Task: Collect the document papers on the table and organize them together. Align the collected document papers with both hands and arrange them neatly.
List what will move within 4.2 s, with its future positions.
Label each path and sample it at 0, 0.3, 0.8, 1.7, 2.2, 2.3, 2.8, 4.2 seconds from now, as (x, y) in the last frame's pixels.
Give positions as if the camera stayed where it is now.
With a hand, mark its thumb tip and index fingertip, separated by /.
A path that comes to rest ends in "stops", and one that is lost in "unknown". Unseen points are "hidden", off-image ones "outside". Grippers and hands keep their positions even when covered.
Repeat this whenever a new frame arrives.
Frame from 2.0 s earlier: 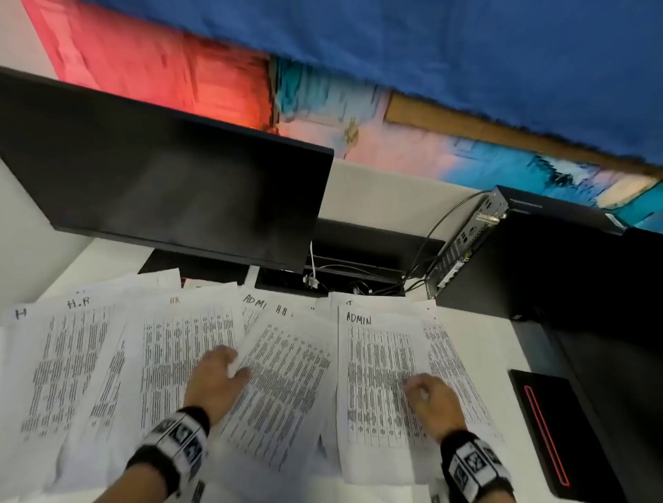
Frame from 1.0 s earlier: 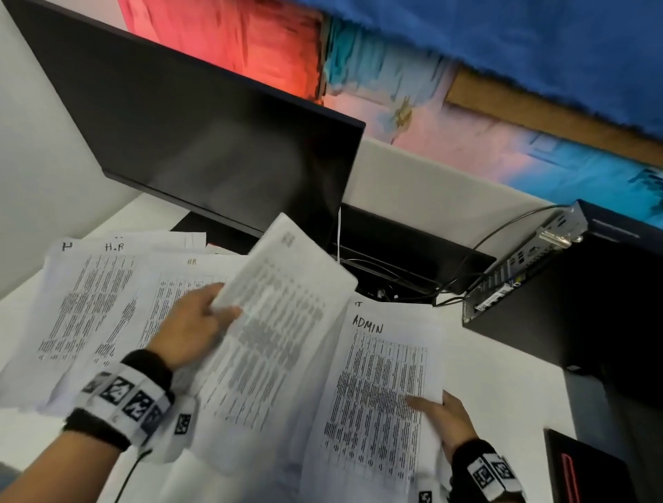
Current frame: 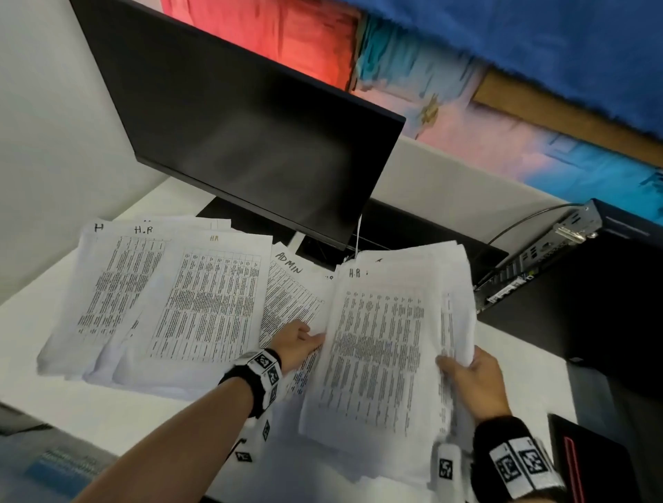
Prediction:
stack of printed document papers: (381, 358) (443, 329) (476, 188) (361, 259) (225, 325) (206, 335) (187, 333) (212, 330)
left hand: (324, 335)/(310, 331) (357, 329)/(323, 310) (400, 221)/(377, 179) (300, 255)/(289, 242) (186, 289)/(176, 283) (146, 288)/(121, 282) (116, 278)/(114, 277) (185, 319)/(154, 294)
right hand: (440, 361)/(441, 346) (508, 342)/(509, 321) (529, 277)/(550, 246) (386, 285)/(391, 270) (278, 305)/(282, 294) (264, 314)/(271, 303) (242, 328)/(258, 324) (397, 326)/(407, 330)

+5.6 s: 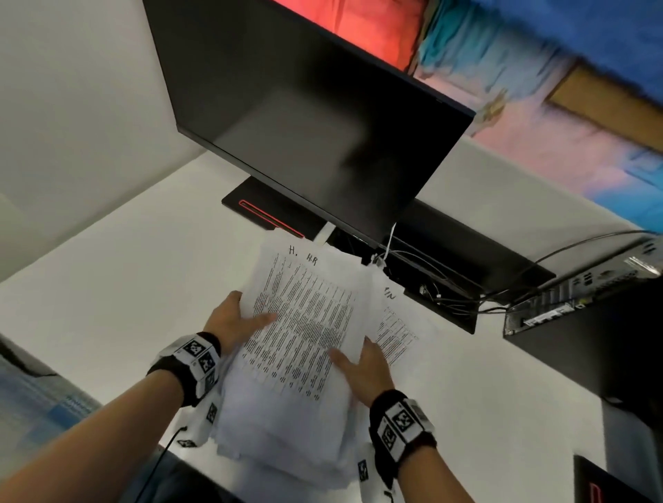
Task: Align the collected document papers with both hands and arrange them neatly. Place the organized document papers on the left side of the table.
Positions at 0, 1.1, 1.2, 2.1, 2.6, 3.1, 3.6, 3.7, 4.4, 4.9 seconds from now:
stack of printed document papers: (298, 347) (306, 342) (302, 343) (319, 375) (347, 336) (366, 216) (335, 232) (343, 231) (370, 249) (343, 277)
left hand: (275, 310)/(251, 305) (260, 319)/(263, 306) (256, 315)/(256, 303) (297, 297)/(272, 294) (305, 325)/(310, 293) (318, 246)/(292, 185) (274, 193)/(277, 178) (259, 193)/(278, 178) (283, 227)/(281, 203) (280, 185)/(269, 222)
right hand: (327, 343)/(346, 343) (403, 346)/(410, 351) (431, 340)/(444, 347) (357, 363)/(391, 367) (377, 374)/(378, 352) (393, 287)/(426, 262) (387, 321)/(428, 321) (402, 319)/(401, 318) (428, 305)/(452, 282) (427, 297)/(444, 284)

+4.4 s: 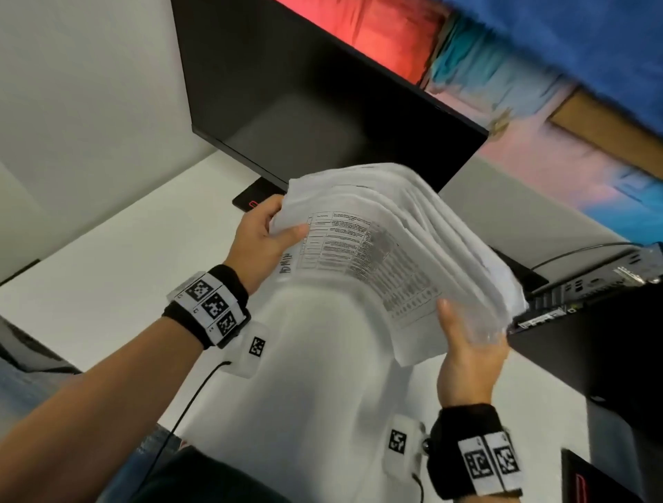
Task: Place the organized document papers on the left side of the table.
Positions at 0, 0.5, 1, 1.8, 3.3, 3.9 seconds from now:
stack of printed document papers: (388, 254) (360, 279) (357, 275) (367, 278) (374, 267) (320, 225)
left hand: (306, 231)/(305, 209) (305, 191)/(290, 225) (299, 210)/(289, 207) (308, 203)/(310, 213) (338, 226)/(325, 218) (293, 159)/(245, 115)
right hand: (441, 307)/(463, 286) (438, 300)/(453, 288) (416, 314)/(458, 287) (424, 306)/(454, 289) (445, 298)/(487, 287) (362, 239)/(359, 221)

